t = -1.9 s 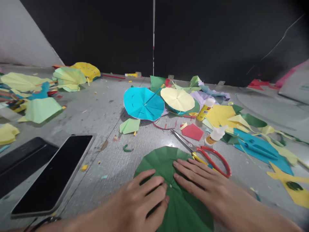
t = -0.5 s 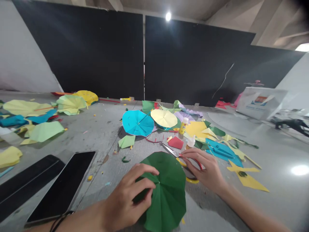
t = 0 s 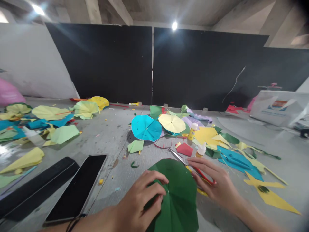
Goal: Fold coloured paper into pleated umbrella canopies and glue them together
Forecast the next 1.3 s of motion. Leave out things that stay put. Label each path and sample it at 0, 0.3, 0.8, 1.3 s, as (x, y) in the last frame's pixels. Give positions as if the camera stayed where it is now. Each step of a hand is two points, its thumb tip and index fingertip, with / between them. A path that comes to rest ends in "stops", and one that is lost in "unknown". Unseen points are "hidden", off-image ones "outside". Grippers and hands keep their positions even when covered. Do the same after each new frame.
left hand: (157, 195)/(167, 201) (158, 193)/(170, 201) (158, 193)/(167, 202) (158, 198)/(170, 207)
right hand: (196, 172)/(188, 165) (196, 173)/(187, 167) (196, 173)/(190, 176) (194, 174)/(188, 177)

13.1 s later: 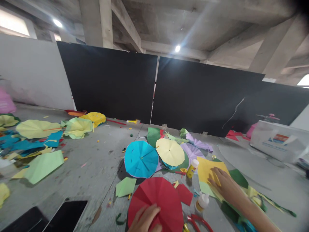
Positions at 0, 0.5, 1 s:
right hand: (210, 178)/(209, 175) (211, 180)/(211, 175) (216, 201)/(203, 187)

